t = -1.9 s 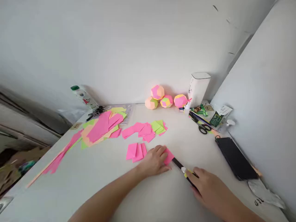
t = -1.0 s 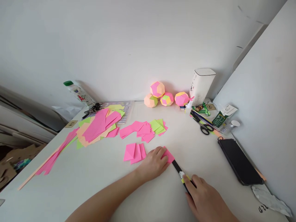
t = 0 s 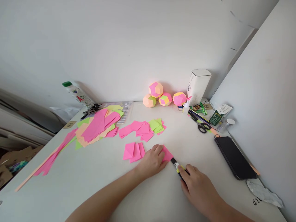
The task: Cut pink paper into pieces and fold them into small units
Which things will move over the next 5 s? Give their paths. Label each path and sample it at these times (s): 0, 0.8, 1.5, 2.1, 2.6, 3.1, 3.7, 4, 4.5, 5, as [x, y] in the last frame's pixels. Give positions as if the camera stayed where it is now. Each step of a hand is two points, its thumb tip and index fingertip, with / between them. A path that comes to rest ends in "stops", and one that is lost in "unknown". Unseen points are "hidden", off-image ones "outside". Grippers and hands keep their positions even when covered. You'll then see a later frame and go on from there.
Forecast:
black and yellow utility knife: [179, 169] [176, 163] [178, 162] [179, 164] [177, 163] [178, 162] [183, 169] [184, 168] [186, 163] [184, 159]
right hand: [186, 179]/[177, 167] [182, 172]/[175, 162] [184, 170]/[177, 161] [190, 174]/[181, 163] [186, 174]/[178, 162] [187, 172]/[179, 160] [192, 182]/[184, 169] [195, 180]/[186, 167] [198, 170]/[187, 160] [195, 165]/[185, 156]

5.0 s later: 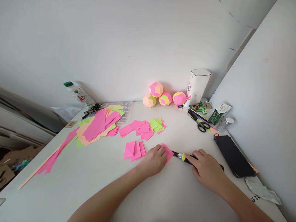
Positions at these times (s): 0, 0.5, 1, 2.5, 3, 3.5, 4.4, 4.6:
black and yellow utility knife: [184, 157] [179, 151] [176, 148] [177, 151] [182, 143] [182, 142] [192, 157] [192, 156]
folded pink paper square: [167, 152] [168, 153] [167, 152] [161, 150] [162, 150] [164, 145] stops
left hand: [165, 156]/[162, 161] [165, 156]/[162, 162] [164, 156]/[161, 161] [144, 131]/[148, 126] [155, 146]/[158, 151] [158, 147]/[160, 150] [160, 147]/[164, 147] [161, 150]/[164, 147]
right hand: [195, 164]/[184, 155] [190, 157]/[180, 148] [185, 155]/[176, 146] [188, 156]/[177, 150] [191, 149]/[182, 143] [190, 149]/[183, 143] [206, 161]/[192, 156] [204, 161]/[191, 155]

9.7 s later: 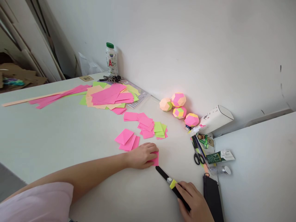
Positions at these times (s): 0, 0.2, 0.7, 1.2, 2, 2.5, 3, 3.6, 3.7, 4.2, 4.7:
black and yellow utility knife: [173, 184] [174, 184] [173, 182] [172, 185] [171, 181] [173, 180] [173, 177] [171, 173] [172, 174] [171, 172] [178, 176]
left hand: [154, 161]/[154, 161] [154, 161]/[154, 161] [154, 161]/[153, 161] [154, 166]/[152, 166] [154, 165]/[152, 164] [153, 165]/[151, 165] [153, 165]/[150, 165] [154, 165]/[149, 165] [154, 165]/[149, 165] [154, 164]/[149, 166] [152, 168]/[151, 165]
right hand: [183, 197]/[174, 184] [183, 196]/[174, 184] [182, 194]/[174, 181] [183, 197]/[173, 185] [181, 194]/[172, 181] [181, 192]/[174, 179] [180, 189]/[173, 177] [178, 186]/[173, 174] [178, 185]/[173, 173] [178, 184]/[172, 172] [188, 187]/[179, 175]

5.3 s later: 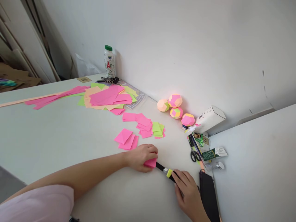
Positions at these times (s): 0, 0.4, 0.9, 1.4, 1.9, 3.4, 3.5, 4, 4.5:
black and yellow utility knife: [169, 173] [174, 172] [173, 177] [175, 172] [175, 173] [182, 168] [183, 168] [176, 175] [176, 175]
folded pink paper square: [151, 162] [154, 156] [153, 158] [154, 152] [148, 129] stops
folded pink paper square: [135, 142] [135, 142] [135, 142] [135, 142] hidden [155, 153] [154, 158] stops
left hand: [151, 169]/[156, 161] [147, 157]/[153, 157] [151, 154]/[154, 154] [149, 151]/[152, 154] [139, 134]/[146, 126] [154, 155]/[158, 158] [151, 161]/[155, 164] [150, 165]/[159, 157] [153, 162]/[158, 158]
right hand: [179, 184]/[171, 173] [183, 183]/[175, 172] [183, 187]/[174, 176] [183, 184]/[175, 173] [183, 184]/[176, 174] [188, 181]/[183, 170] [189, 181]/[184, 170] [186, 185]/[177, 176] [186, 185]/[177, 175]

